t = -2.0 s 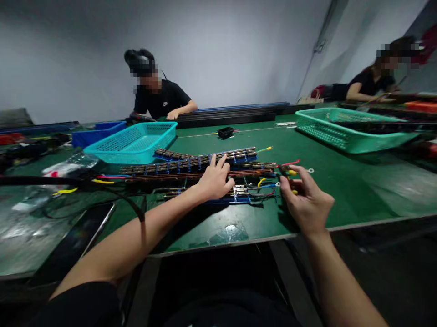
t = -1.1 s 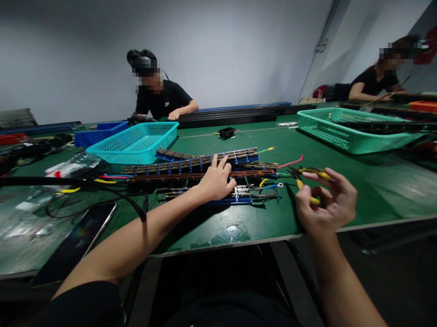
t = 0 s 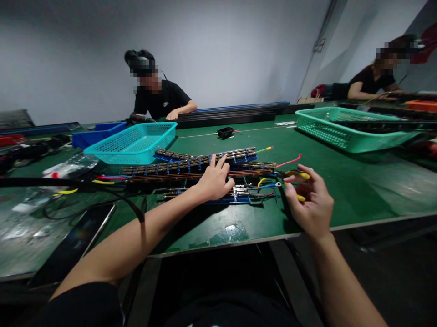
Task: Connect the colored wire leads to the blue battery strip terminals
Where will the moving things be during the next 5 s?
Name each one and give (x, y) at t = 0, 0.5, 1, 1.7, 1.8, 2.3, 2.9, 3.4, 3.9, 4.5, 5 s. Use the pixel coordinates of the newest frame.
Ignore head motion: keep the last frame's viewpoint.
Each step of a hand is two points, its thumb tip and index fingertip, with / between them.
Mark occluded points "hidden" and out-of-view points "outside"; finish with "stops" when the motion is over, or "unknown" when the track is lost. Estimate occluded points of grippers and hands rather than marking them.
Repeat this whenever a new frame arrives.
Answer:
yellow and black handled pliers: (292, 182) (285, 186) (284, 188) (293, 182) (294, 183) (297, 184) (292, 184) (291, 206) (277, 208) (272, 218) (271, 220)
right hand: (286, 186)/(298, 166) (285, 190)/(277, 175) (279, 190)/(276, 176) (289, 184)/(294, 174) (292, 184)/(297, 173) (296, 183)/(306, 174) (287, 189)/(301, 168) (294, 213)/(308, 189) (271, 212)/(277, 198) (266, 225)/(258, 212) (265, 227)/(253, 214)

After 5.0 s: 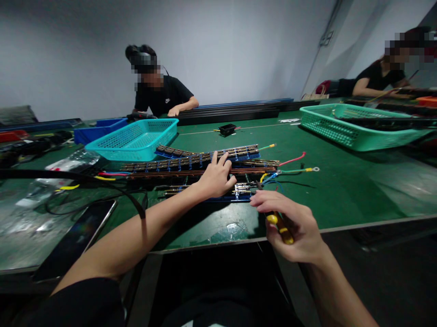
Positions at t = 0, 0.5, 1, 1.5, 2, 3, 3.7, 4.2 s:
yellow and black handled pliers: (274, 219) (286, 206) (290, 204) (288, 205) (322, 181) (287, 183) (299, 176) (310, 186)
right hand: (267, 226)/(256, 213) (275, 210)/(282, 200) (285, 200)/(296, 193) (283, 210)/(287, 189) (314, 186)/(338, 162) (289, 189)/(275, 174) (293, 182)/(302, 162) (311, 192)/(325, 175)

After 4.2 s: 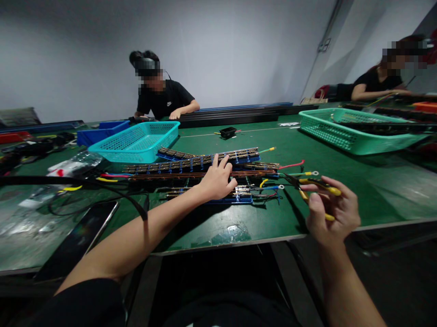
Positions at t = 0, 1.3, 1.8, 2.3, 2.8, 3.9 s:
yellow and black handled pliers: (309, 189) (294, 197) (302, 190) (302, 188) (304, 208) (267, 226)
right hand: (310, 194)/(324, 178) (294, 199)/(283, 185) (295, 196)/(299, 180) (296, 191)/(300, 180) (309, 219)/(318, 196) (269, 229)/(252, 215)

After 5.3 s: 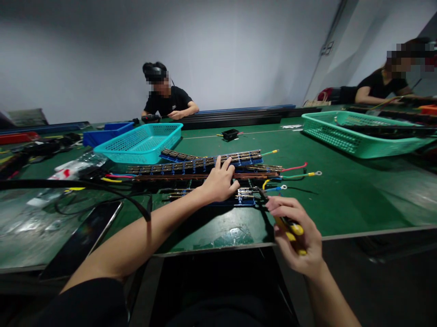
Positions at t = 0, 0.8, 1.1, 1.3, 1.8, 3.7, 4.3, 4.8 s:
yellow and black handled pliers: (284, 223) (291, 216) (295, 217) (307, 227) (303, 233) hidden (315, 186) (311, 185)
right hand: (275, 228)/(272, 216) (285, 222)/(288, 206) (292, 229)/(298, 207) (309, 240)/(319, 220) (310, 247)/(315, 222) unknown

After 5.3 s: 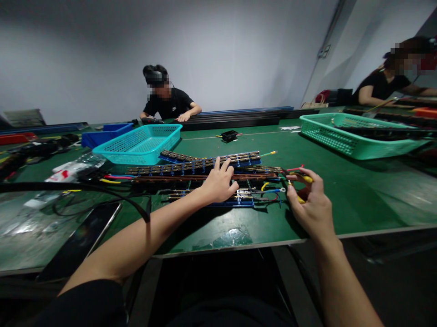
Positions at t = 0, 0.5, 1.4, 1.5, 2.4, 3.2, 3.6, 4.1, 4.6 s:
yellow and black handled pliers: (296, 182) (287, 192) (292, 187) (294, 186) (311, 189) (301, 188) (286, 199) (273, 199) (276, 199)
right hand: (288, 187)/(298, 170) (287, 194)/(276, 182) (287, 191)/(286, 177) (288, 190)/(290, 176) (304, 196)/(325, 175) (297, 194)/(303, 178) (286, 200)/(276, 189) (280, 203)/(266, 188) (276, 201)/(270, 181)

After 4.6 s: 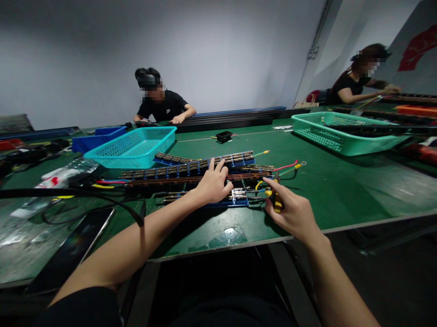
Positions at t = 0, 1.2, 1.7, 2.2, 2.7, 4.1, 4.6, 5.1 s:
yellow and black handled pliers: (270, 197) (289, 190) (300, 181) (278, 163) (260, 170) (265, 170) (257, 176) (259, 176)
left hand: (231, 182)/(228, 180) (230, 182)/(229, 174) (231, 182)/(229, 172) (230, 182)/(230, 166) (230, 182)/(227, 165) (230, 181)/(230, 168) stops
right hand: (269, 199)/(263, 179) (278, 195)/(285, 179) (285, 187)/(307, 166) (270, 168)/(274, 149) (259, 173)/(252, 159) (263, 173)/(258, 158) (259, 177)/(249, 166) (259, 177)/(252, 164)

